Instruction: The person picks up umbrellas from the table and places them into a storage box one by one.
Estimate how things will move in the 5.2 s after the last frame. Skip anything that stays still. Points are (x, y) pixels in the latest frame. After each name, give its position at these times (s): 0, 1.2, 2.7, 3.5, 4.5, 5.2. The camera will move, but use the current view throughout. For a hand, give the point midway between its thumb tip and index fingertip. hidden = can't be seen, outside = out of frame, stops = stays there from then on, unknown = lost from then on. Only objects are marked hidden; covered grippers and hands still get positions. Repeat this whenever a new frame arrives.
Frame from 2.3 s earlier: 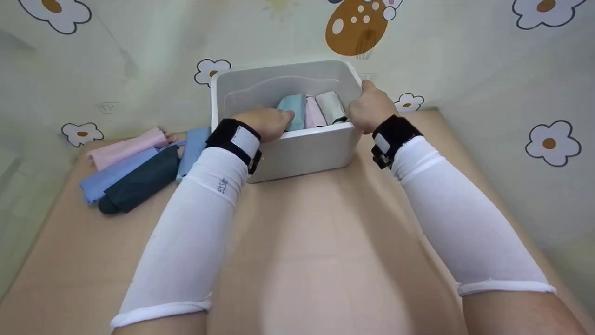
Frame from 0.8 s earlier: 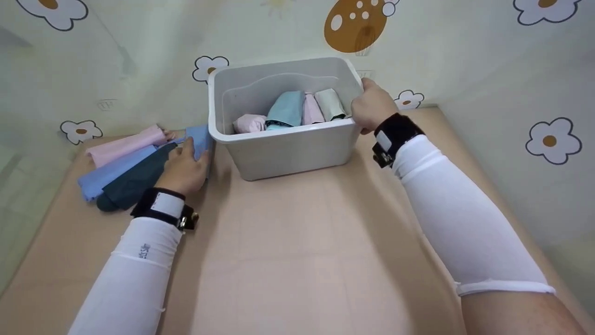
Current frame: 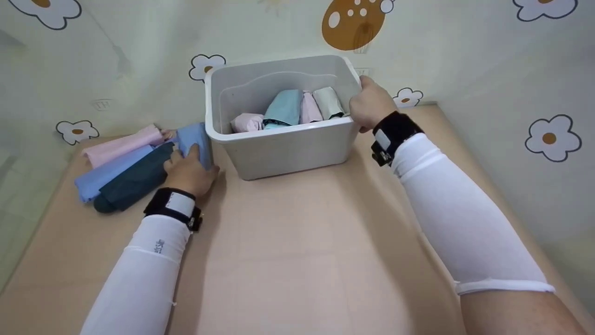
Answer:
light blue folded umbrella: (193, 144) (192, 145) (167, 115) (212, 81) (248, 87) (257, 100)
left hand: (204, 157) (209, 167) (172, 141) (212, 116) (252, 111) (258, 113)

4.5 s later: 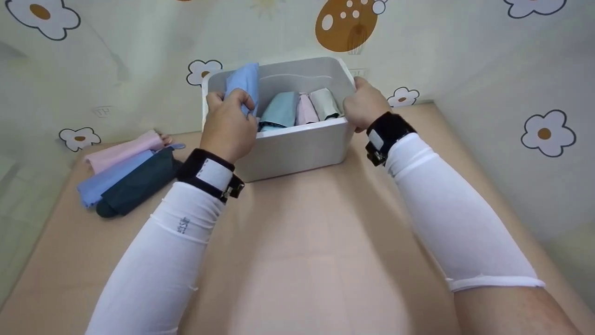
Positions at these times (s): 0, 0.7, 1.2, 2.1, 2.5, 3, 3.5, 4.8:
light blue folded umbrella: (243, 90) (252, 103) (257, 103) (269, 103) (261, 113) stops
left hand: (248, 114) (254, 116) (264, 111) (286, 116) (282, 114) (212, 121) (146, 148) (136, 196)

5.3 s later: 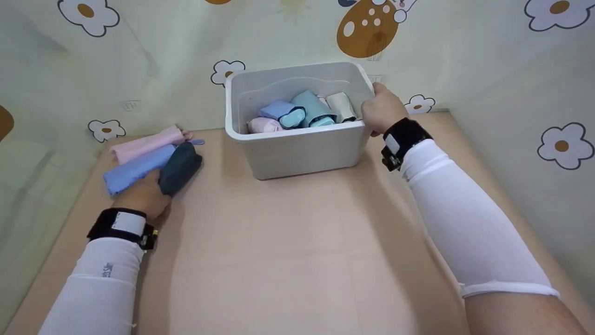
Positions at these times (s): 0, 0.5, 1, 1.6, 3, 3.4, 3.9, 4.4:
dark green folded umbrella: (176, 173) (180, 165) (186, 138) (211, 110) (270, 97) (281, 93) (291, 89) (288, 89)
left hand: (162, 189) (165, 179) (169, 149) (186, 128) (244, 111) (255, 109) (263, 106) (264, 103)

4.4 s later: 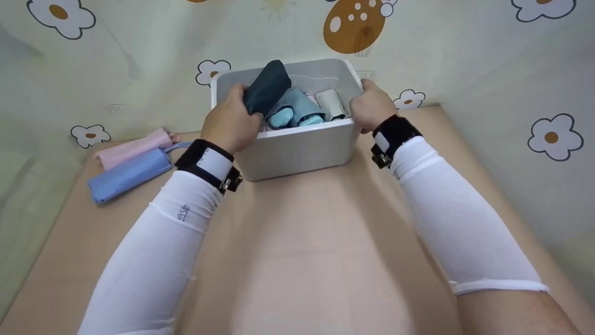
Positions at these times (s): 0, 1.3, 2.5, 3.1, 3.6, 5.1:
dark green folded umbrella: (265, 91) (265, 97) (256, 99) (255, 101) (252, 102) (241, 116)
left hand: (250, 103) (259, 106) (270, 112) (267, 114) (265, 113) (223, 106)

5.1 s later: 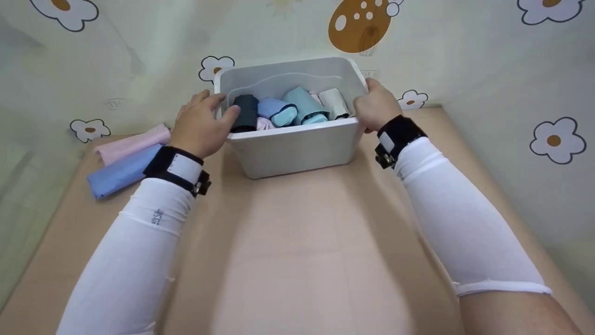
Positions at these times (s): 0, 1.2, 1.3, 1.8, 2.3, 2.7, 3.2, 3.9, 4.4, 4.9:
blue folded umbrella with wrist strap: (125, 171) (125, 171) (125, 171) (133, 163) (133, 164) (137, 166) (139, 174) (134, 181) (131, 186) (127, 187)
left hand: (227, 103) (139, 156) (139, 159) (139, 166) (138, 169) (140, 173) (149, 173) (162, 170) (171, 172) (173, 181)

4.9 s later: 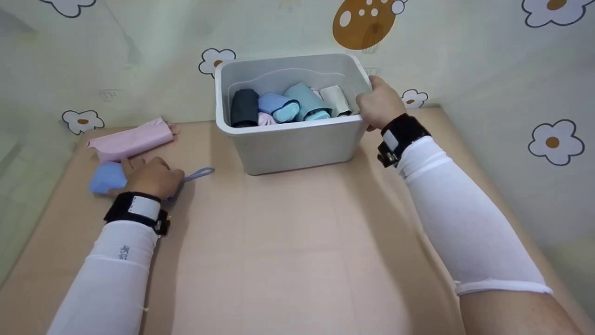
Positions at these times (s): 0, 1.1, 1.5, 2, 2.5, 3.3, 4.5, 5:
blue folded umbrella with wrist strap: (130, 181) (126, 181) (125, 177) (125, 174) (128, 165) (216, 108) (287, 81) (293, 87)
left hand: (170, 176) (163, 189) (156, 190) (151, 190) (142, 173) (224, 130) (285, 95) (288, 99)

